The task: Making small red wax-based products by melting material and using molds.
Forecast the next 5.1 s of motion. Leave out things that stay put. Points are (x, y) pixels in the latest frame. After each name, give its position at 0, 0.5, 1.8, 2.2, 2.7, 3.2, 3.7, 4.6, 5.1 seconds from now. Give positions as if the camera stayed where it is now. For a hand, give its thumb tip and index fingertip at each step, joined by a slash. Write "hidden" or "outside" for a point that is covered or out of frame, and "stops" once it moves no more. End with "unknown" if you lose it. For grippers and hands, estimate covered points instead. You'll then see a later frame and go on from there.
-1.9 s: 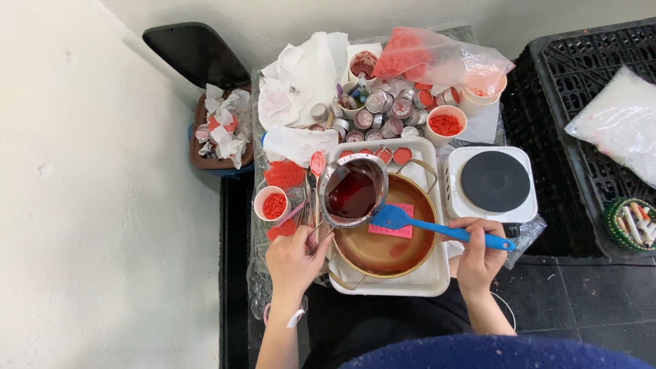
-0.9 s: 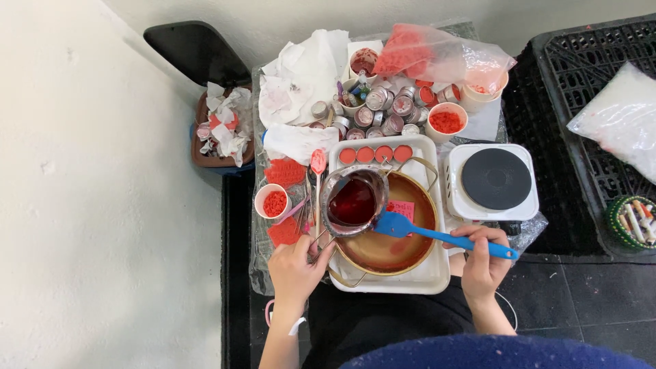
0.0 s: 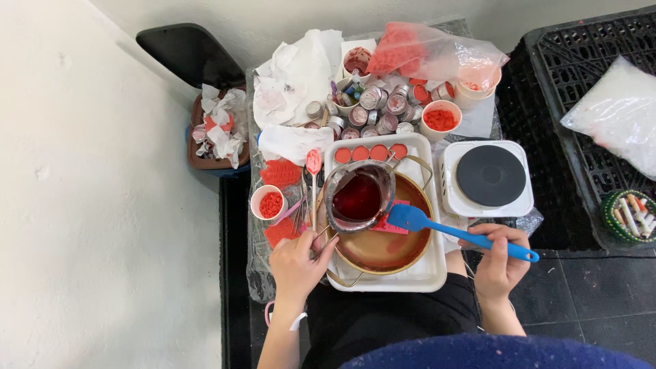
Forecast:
small steel melting pot with wire handle: (360, 195) (367, 193) (384, 186) (386, 184) (393, 185) (395, 182) (395, 184) (397, 200) (394, 199)
blue silicone spatula: (461, 235) (469, 235) (479, 234) (482, 235) (489, 236) (490, 235) (490, 236) (492, 244) (490, 243)
left hand: (334, 239)/(317, 249) (341, 238)/(323, 246) (354, 231)/(336, 240) (356, 229)/(337, 238) (361, 229)/(341, 237) (364, 223)/(344, 234) (363, 227)/(342, 237) (363, 241)/(343, 251) (361, 241)/(341, 248)
right hand: (500, 237)/(494, 234) (508, 239)/(502, 235) (520, 236)/(514, 232) (523, 237)/(516, 232) (531, 238)/(522, 239) (532, 238)/(522, 237) (532, 239)/(522, 239) (532, 247)/(524, 244) (529, 245)/(522, 241)

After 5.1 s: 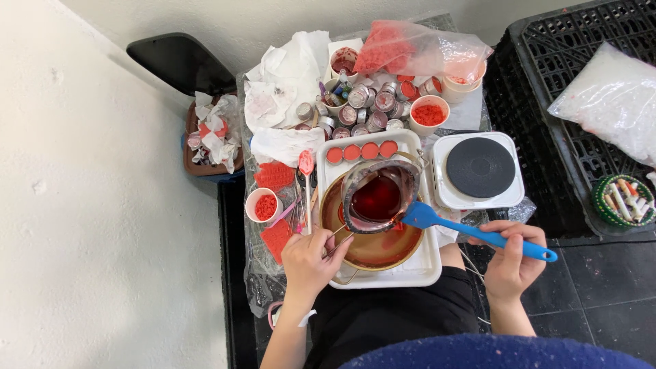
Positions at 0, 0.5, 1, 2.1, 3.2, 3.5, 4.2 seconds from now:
small steel melting pot with wire handle: (380, 195) (352, 185) (324, 185) (328, 184) (343, 183) (343, 183) (338, 181)
blue silicone spatula: (478, 234) (477, 230) (480, 235) (465, 239) (459, 233) (473, 235) (479, 233)
left hand: (350, 238)/(331, 247) (333, 234)/(315, 243) (314, 233)/(297, 249) (316, 235)/(301, 246) (327, 234)/(310, 246) (326, 235)/(309, 246) (321, 233)/(312, 242)
right hand: (516, 234)/(508, 231) (519, 232)/(512, 230) (516, 237)/(514, 235) (493, 237)/(493, 232) (505, 230)/(498, 224) (518, 232)/(509, 230) (530, 230)/(518, 230)

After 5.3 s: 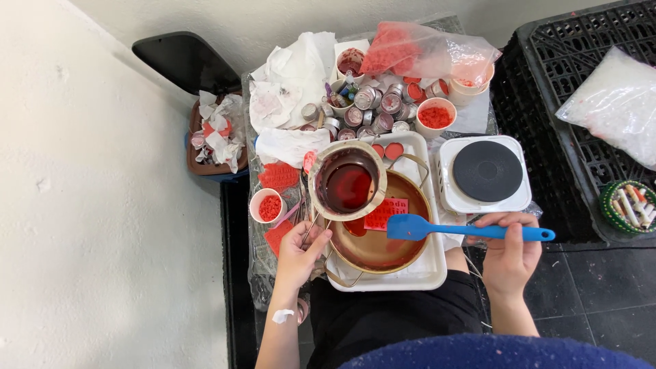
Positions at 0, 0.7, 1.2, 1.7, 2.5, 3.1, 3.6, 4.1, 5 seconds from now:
small steel melting pot with wire handle: (347, 180) (310, 176) (261, 176) (239, 171) (253, 153) (295, 148) (294, 150) (274, 151) (294, 149)
blue silicone spatula: (468, 231) (407, 224) (353, 216) (354, 235) stops
white paper wipe: (292, 144) (292, 144) (292, 144) (277, 154) (302, 138) (325, 169) (335, 159) (352, 171) (354, 188)
left hand: (328, 233)/(319, 240) (294, 232)/(282, 241) (247, 232)/(245, 241) (230, 226)/(228, 237) (240, 213)/(242, 224) (280, 212)/(272, 223) (284, 211)/(274, 223) (266, 213)/(263, 217) (278, 212)/(271, 222)
right hand: (518, 224)/(504, 225) (432, 238)/(439, 221) (380, 225)/(371, 217) (298, 160)/(290, 141) (329, 133)/(319, 128) (339, 162)/(318, 157) (354, 174)/(339, 168) (393, 177)/(404, 126) (369, 170)/(367, 162)

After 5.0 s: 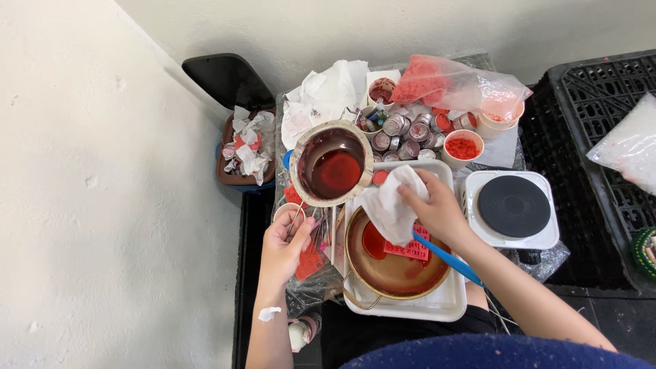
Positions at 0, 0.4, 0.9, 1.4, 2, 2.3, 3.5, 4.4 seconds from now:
small steel melting pot with wire handle: (331, 163) (343, 166) (359, 162) (350, 160) (349, 164) (350, 168) (381, 182) (488, 178)
white paper wipe: (394, 203) (390, 201) (389, 206) (369, 209) (384, 208) (417, 196) (403, 235) (590, 240)
left hand: (310, 221)/(303, 230) (321, 224)/(315, 229) (338, 219)/(332, 227) (329, 221)/(325, 227) (326, 224)/(322, 230) (330, 226)/(321, 233) (359, 239)/(348, 242) (447, 229)/(426, 228)
right hand: (401, 189)/(399, 181) (387, 193)/(389, 179) (388, 193)/(393, 184) (375, 199)/(380, 195) (399, 194)/(396, 181) (434, 192)/(436, 180) (416, 225)/(411, 214) (612, 233)/(630, 220)

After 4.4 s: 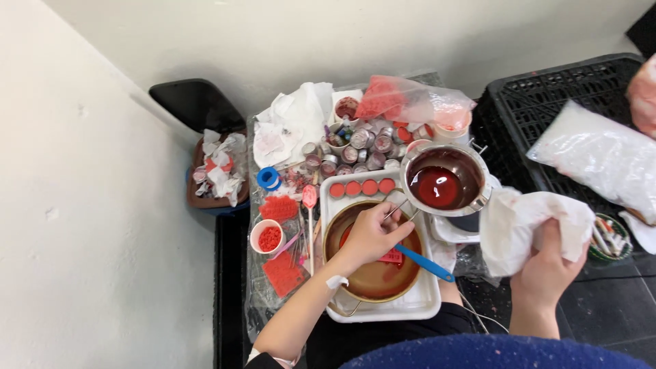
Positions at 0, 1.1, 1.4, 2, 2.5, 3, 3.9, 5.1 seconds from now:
small steel melting pot with wire handle: (445, 178) (481, 188) stops
blue silicone spatula: (407, 252) (407, 252) (407, 252) (364, 234) (368, 217) (387, 230) (417, 256) (426, 260)
white paper wipe: (528, 225) (442, 207) (357, 208) (284, 167) (287, 163) (288, 171) stops
left hand: (411, 227)/(392, 227) (406, 208)/(402, 169) (354, 224)/(355, 194) (288, 173)/(284, 169) (308, 182)/(295, 172) (340, 240)/(326, 217) (328, 245)/(318, 218) (327, 247)/(317, 220)
right hand: (547, 219)/(560, 206) (464, 208)/(470, 191) (369, 231)/(367, 201) (343, 228)/(336, 211) (411, 257)/(405, 237) (431, 259)/(430, 243) (470, 261)/(463, 256) (476, 264)/(480, 262)

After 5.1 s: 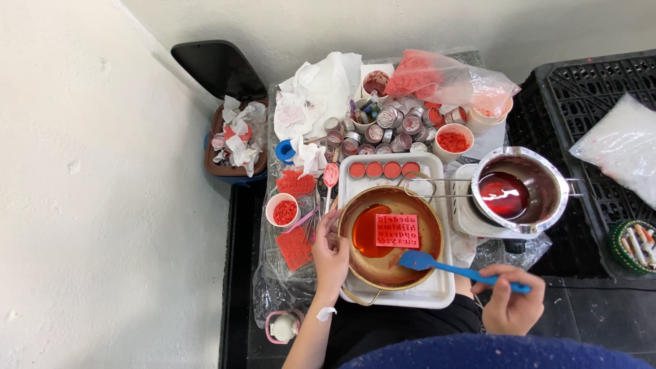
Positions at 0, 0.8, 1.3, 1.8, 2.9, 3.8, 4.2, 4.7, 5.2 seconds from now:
blue silicone spatula: (462, 272) (452, 268) (442, 252) (429, 247) (434, 240) stops
pink alphabet silicone mold: (397, 230) (396, 229) (389, 222) (381, 220) (383, 215) (386, 214) (385, 217) (385, 214) (380, 217)
red rectangular silicone mold: (294, 248) (294, 248) (294, 248) (294, 248) (299, 246) (286, 203) (294, 171) stops
small paper cup of red wax pieces: (282, 210) (282, 210) (282, 210) (282, 210) (282, 210) (282, 210) (282, 210) (282, 210) (285, 194)
left hand: (343, 239)/(335, 211) (344, 240)/(332, 213) (345, 239)/(332, 213) (345, 241)/(332, 214) (312, 254)/(291, 227) (282, 196)/(273, 181) (292, 168)/(287, 158) (296, 225)/(255, 200) (298, 211)/(265, 180)
right hand: (505, 274)/(509, 272) (481, 289)/(493, 290) (480, 270)/(486, 266) (472, 266)/(474, 263) (481, 261)/(480, 258) (483, 259)/(481, 256) (482, 261)/(480, 259) (481, 257)/(480, 257) (478, 256)/(476, 255)

